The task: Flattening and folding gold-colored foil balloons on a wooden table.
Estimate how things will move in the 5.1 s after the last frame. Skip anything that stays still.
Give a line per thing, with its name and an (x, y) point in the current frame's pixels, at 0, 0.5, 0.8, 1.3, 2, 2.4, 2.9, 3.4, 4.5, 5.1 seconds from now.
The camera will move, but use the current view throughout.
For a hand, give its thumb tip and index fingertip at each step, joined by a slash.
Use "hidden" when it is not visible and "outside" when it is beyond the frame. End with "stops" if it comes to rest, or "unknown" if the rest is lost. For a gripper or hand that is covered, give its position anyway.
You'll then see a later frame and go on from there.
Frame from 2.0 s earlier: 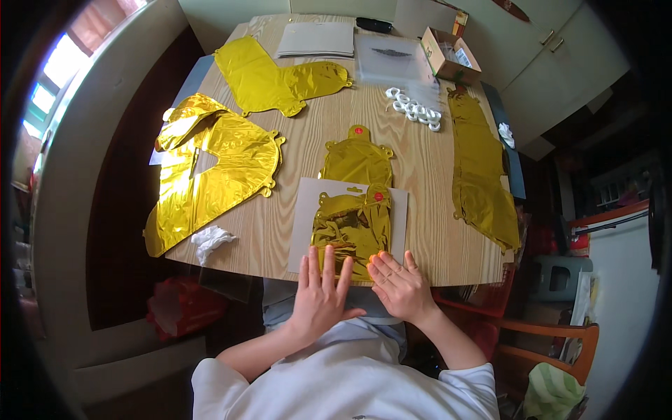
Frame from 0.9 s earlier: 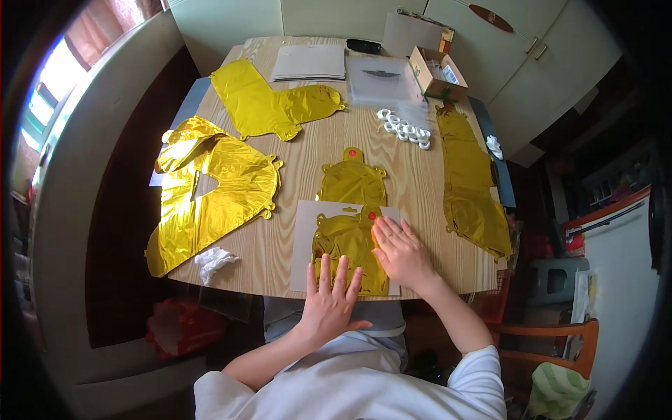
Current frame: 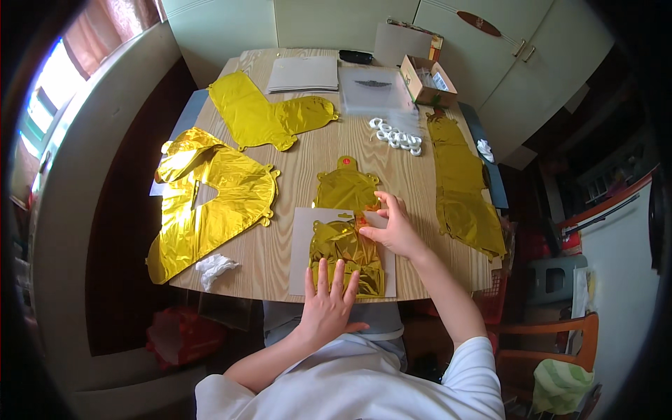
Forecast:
folded gold foil balloon: (346, 230) (347, 230) (346, 230) (345, 230) (348, 229) (347, 234) (348, 229) (349, 211) (349, 200) (348, 200)
printed cardboard backing card: (336, 239) (336, 239) (336, 239) (336, 239) (341, 239) (382, 181) (390, 213) (337, 286) (347, 270) (350, 269)
right hand: (360, 231)/(377, 193) (367, 231)/(369, 210) (375, 221)/(376, 204) (353, 265)/(357, 229) (381, 215)/(382, 209) (435, 164)/(431, 169) (464, 225)/(462, 214) (381, 325)/(376, 322) (376, 229)/(372, 208) (372, 206)/(381, 174)

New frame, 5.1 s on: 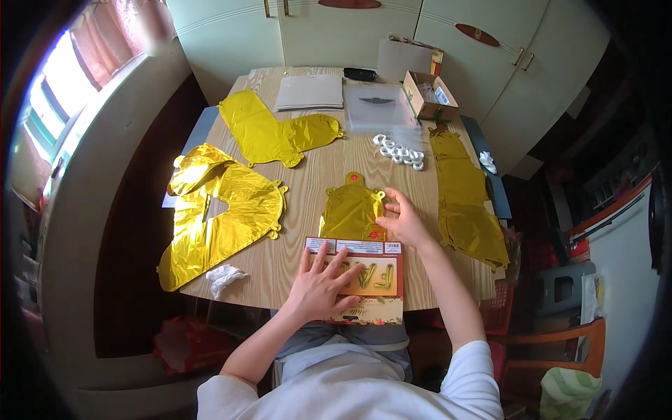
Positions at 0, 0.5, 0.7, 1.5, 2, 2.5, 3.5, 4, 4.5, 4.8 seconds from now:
folded gold foil balloon: (352, 214) (351, 211) (350, 209) (351, 214) (355, 253) (352, 256) (365, 254) (362, 259) (356, 254) (355, 256)
left hand: (359, 299)/(361, 264) (360, 297)/(362, 261) (363, 293)/(362, 257) (365, 289)/(364, 253) (357, 290)/(350, 268) (341, 292)/(338, 275) (366, 281)/(362, 248) (365, 285)/(363, 251) (353, 285)/(332, 244) (337, 262)/(331, 233)
right hand: (376, 220)/(384, 189) (369, 210)/(370, 200) (368, 207)/(367, 204) (370, 216)/(367, 211) (386, 256)/(377, 251) (384, 270)/(374, 265) (379, 281)/(377, 275) (369, 270)/(371, 242) (366, 278)/(380, 241) (365, 279)/(379, 240)

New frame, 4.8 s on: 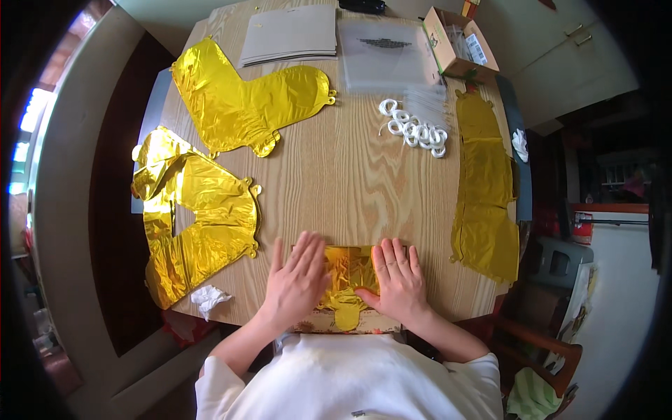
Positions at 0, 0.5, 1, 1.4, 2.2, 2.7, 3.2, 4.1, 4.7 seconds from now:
left hand: (327, 276)/(321, 241) (359, 284)/(370, 250) (349, 281)/(370, 252) (354, 270)/(368, 250) (357, 271)/(367, 246) (356, 272)/(368, 249) (353, 280)/(372, 258) (355, 290)/(362, 250) (353, 285)/(363, 248)
right hand: (359, 289)/(378, 246) (362, 305)/(376, 264) (350, 309)/(358, 283) (361, 283)/(364, 283) (348, 295)/(351, 278) (354, 300)/(357, 298) (366, 314)/(362, 302) (364, 294)/(369, 257) (365, 294)/(365, 285)

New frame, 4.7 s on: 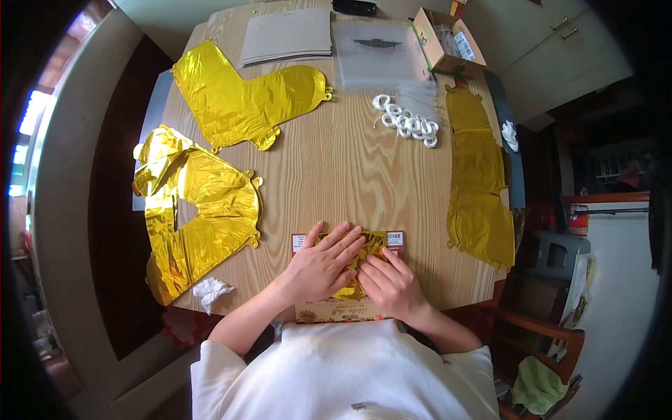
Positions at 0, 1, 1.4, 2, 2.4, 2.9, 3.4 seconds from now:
right hand: (366, 281)/(365, 271) (373, 278)/(374, 272) (376, 283)/(375, 282) (370, 284)/(368, 281) (381, 283)/(377, 272) (361, 281)/(367, 241) (363, 284)/(359, 247)

